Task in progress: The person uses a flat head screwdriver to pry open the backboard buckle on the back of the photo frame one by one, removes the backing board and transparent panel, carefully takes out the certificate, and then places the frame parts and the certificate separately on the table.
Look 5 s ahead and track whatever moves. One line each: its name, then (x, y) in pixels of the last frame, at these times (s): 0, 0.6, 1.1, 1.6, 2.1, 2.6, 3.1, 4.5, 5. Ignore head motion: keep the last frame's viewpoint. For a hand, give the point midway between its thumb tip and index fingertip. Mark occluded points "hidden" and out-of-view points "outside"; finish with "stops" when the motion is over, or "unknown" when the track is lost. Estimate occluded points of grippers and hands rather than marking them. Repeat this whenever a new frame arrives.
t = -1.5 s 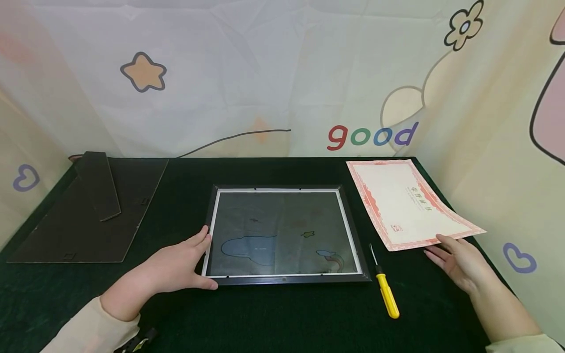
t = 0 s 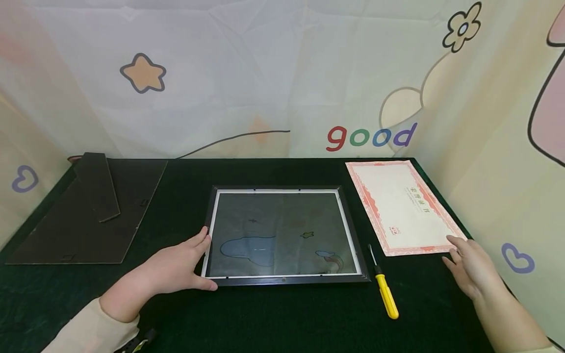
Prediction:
left hand: (224, 255) (224, 255) (223, 255) (224, 255) (224, 255) (224, 251) (220, 247) (216, 229) (216, 225)
right hand: (453, 232) (403, 219) (365, 221) (349, 224) (343, 229) (346, 231) stops

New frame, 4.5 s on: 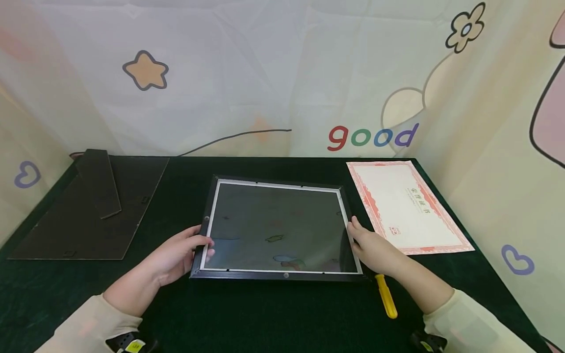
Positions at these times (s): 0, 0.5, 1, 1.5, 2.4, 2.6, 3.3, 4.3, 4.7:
black photo frame: (280, 228) (281, 225) (280, 226) (279, 229) (282, 244) stops
transparent panel: (280, 227) (281, 224) (280, 224) (279, 227) (282, 238) (282, 234) (274, 210) (277, 186) (276, 178)
left hand: (217, 227) (217, 223) (217, 220) (220, 236) (222, 251) (223, 246) (214, 220) (221, 192) (222, 189)
right hand: (348, 230) (349, 230) (348, 231) (350, 229) (352, 242) (350, 242) (352, 227) (339, 198) (338, 187)

